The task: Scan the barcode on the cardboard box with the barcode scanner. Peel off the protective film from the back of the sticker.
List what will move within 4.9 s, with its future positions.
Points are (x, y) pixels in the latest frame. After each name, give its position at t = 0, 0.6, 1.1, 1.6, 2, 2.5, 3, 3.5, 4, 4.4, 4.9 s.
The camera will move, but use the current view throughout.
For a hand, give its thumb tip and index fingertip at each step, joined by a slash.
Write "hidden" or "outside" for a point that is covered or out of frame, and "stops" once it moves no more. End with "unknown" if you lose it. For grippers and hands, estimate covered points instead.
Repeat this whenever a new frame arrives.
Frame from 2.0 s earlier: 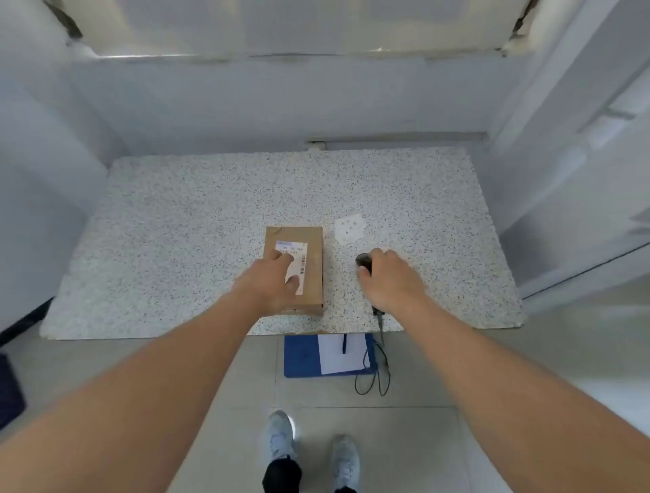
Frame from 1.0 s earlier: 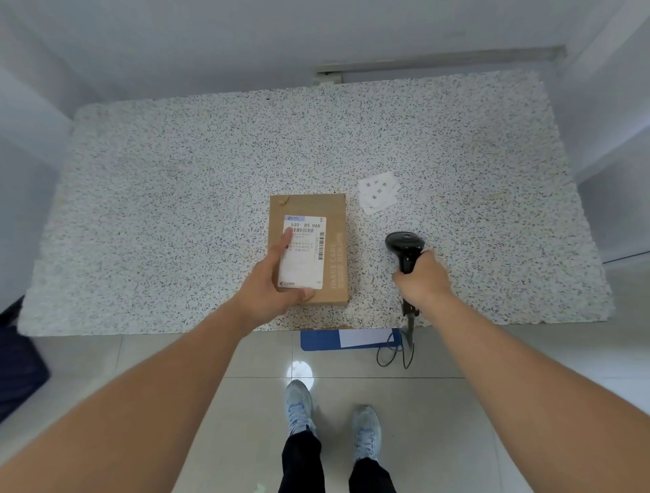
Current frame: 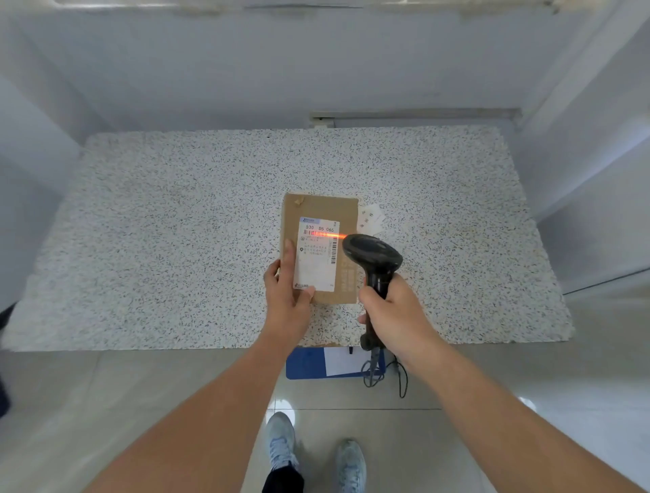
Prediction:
brown cardboard box: (320, 249) (315, 249) (314, 255) (304, 258) stops
black barcode scanner: (375, 276) (369, 283) (371, 267) (386, 270) (400, 266) (396, 271) stops
small white sticker with printed characters: hidden hidden hidden hidden hidden hidden hidden hidden hidden (367, 186) (375, 144)
left hand: (306, 288)/(286, 240) (303, 287)/(279, 241) (299, 285)/(281, 239) (293, 284)/(271, 239) (318, 243)/(304, 210) (342, 218)/(330, 199) (354, 195)/(347, 194) (347, 200)/(350, 205) (347, 199)/(351, 204) (364, 186)/(362, 190) (366, 150)/(367, 155)
right hand: (361, 286)/(361, 290) (356, 299)/(358, 300) (358, 278)/(365, 281) (377, 276)/(386, 275) (391, 270)/(401, 270) (382, 275)/(401, 270) (365, 222)/(369, 214) (359, 226)/(368, 222) (364, 215)/(371, 209) (370, 182)/(371, 181) (378, 141)/(381, 136)

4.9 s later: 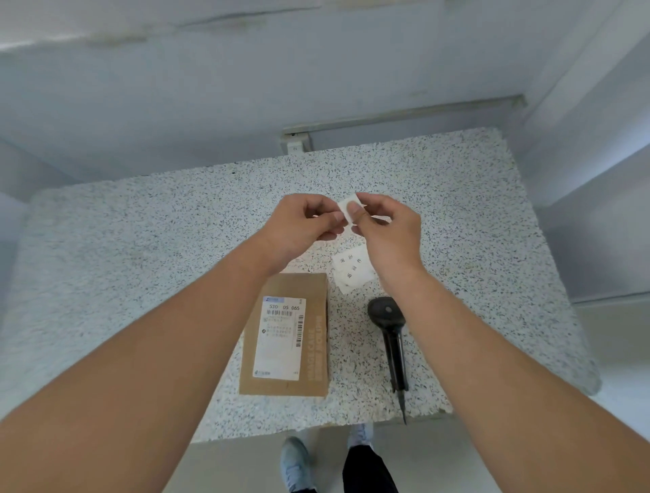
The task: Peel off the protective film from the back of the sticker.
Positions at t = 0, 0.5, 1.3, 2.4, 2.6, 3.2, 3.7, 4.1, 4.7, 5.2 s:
small white sticker with printed characters: (349, 207) (323, 214) hidden hidden hidden hidden hidden (310, 194) (315, 218) (317, 235)
left hand: (339, 218)/(340, 221) (305, 222)/(315, 229) unknown
right hand: (352, 205)/(356, 196) (318, 206)/(335, 187) unknown

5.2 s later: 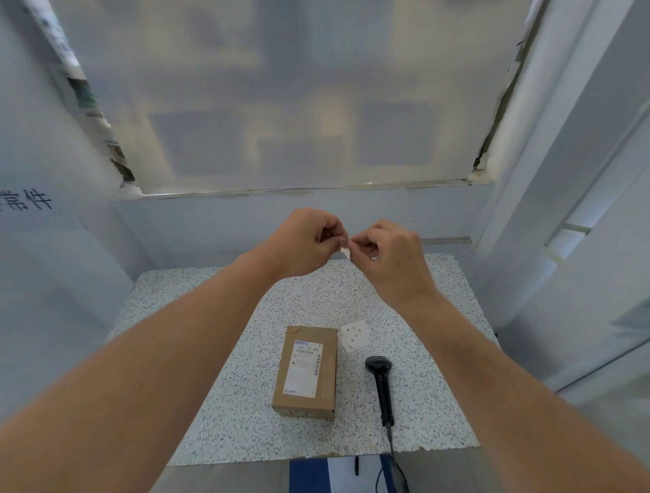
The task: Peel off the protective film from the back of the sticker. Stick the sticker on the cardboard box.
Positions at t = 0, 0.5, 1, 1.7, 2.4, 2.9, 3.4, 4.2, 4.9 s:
small white sticker with printed characters: (346, 249) (348, 251) (349, 246) (352, 246) (339, 270) (314, 316) (313, 330) (319, 321) (316, 321)
white sticker backing film: hidden hidden hidden hidden (324, 264) (292, 318) hidden hidden hidden
left hand: (340, 238)/(343, 243) (343, 242)/(346, 246) (346, 244)/(344, 247) (347, 242)/(346, 246) (317, 263)/(312, 272) (276, 313)/(270, 319) (260, 346)/(252, 352) (316, 328)/(315, 326) (309, 321)/(309, 321)
right hand: (349, 243)/(354, 244) (354, 248)/(357, 249) (352, 246)/(356, 245) (356, 247)/(359, 247) (349, 267)/(347, 271) (324, 313)/(325, 320) (325, 326)/(324, 336) (321, 322)/(316, 327) (321, 320)/(319, 322)

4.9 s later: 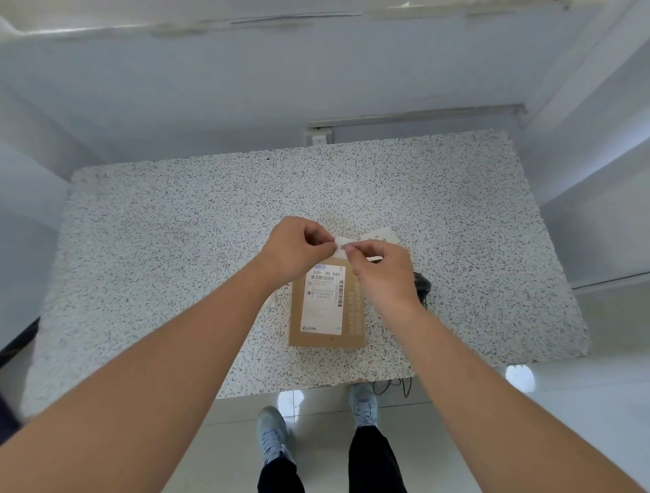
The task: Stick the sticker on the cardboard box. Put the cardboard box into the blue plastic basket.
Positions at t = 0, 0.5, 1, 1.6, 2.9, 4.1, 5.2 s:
brown cardboard box: (328, 297) (328, 297) (328, 297) (328, 297) (328, 297) (328, 295) (314, 261)
small white sticker with printed characters: (343, 247) (342, 248) (337, 254) (335, 253) (336, 253) (335, 259) (322, 219)
left hand: (333, 247)/(333, 247) (327, 247)/(321, 246) (324, 252)/(320, 253) (322, 252)/(320, 252) (321, 245)/(297, 237) (311, 317)/(310, 281) (285, 305)/(285, 258)
right hand: (350, 246)/(347, 247) (357, 251)/(355, 253) (352, 254)/(348, 248) (349, 251)/(343, 249) (354, 244)/(360, 245) (334, 314)/(347, 284) (309, 311)/(332, 269)

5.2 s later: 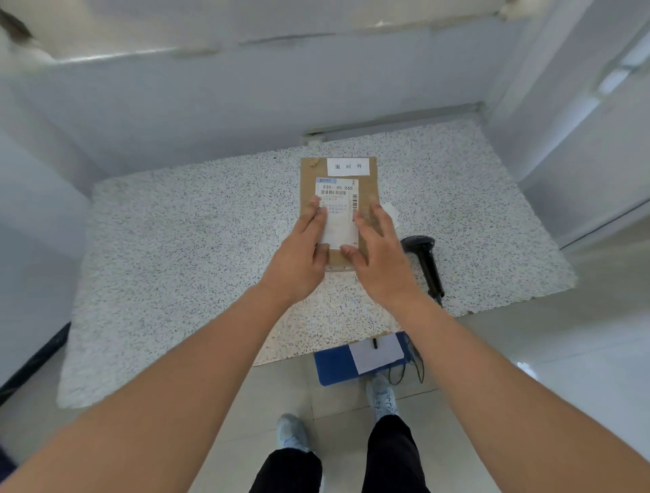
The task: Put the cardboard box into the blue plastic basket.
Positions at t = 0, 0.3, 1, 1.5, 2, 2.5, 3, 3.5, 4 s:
brown cardboard box: (339, 213) (330, 150) hidden hidden hidden hidden hidden hidden hidden
small white sticker with printed characters: (348, 167) (345, 73) hidden hidden hidden hidden hidden hidden hidden
left hand: (323, 243)/(319, 206) (304, 191)/(302, 135) unknown
right hand: (344, 246)/(358, 213) (334, 200)/(358, 152) unknown

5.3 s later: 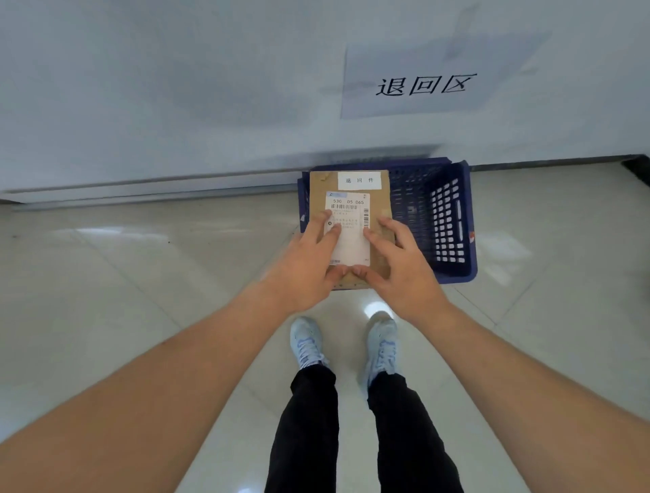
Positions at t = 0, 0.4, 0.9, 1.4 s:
small white sticker with printed characters: (360, 181) (357, 197) stops
left hand: (343, 267)/(330, 224) (345, 255)/(337, 223) (345, 248)/(339, 221) (343, 242)/(341, 213)
right hand: (355, 271)/(367, 234) (359, 259)/(363, 228) (360, 248)/(359, 222) (358, 245)/(357, 217)

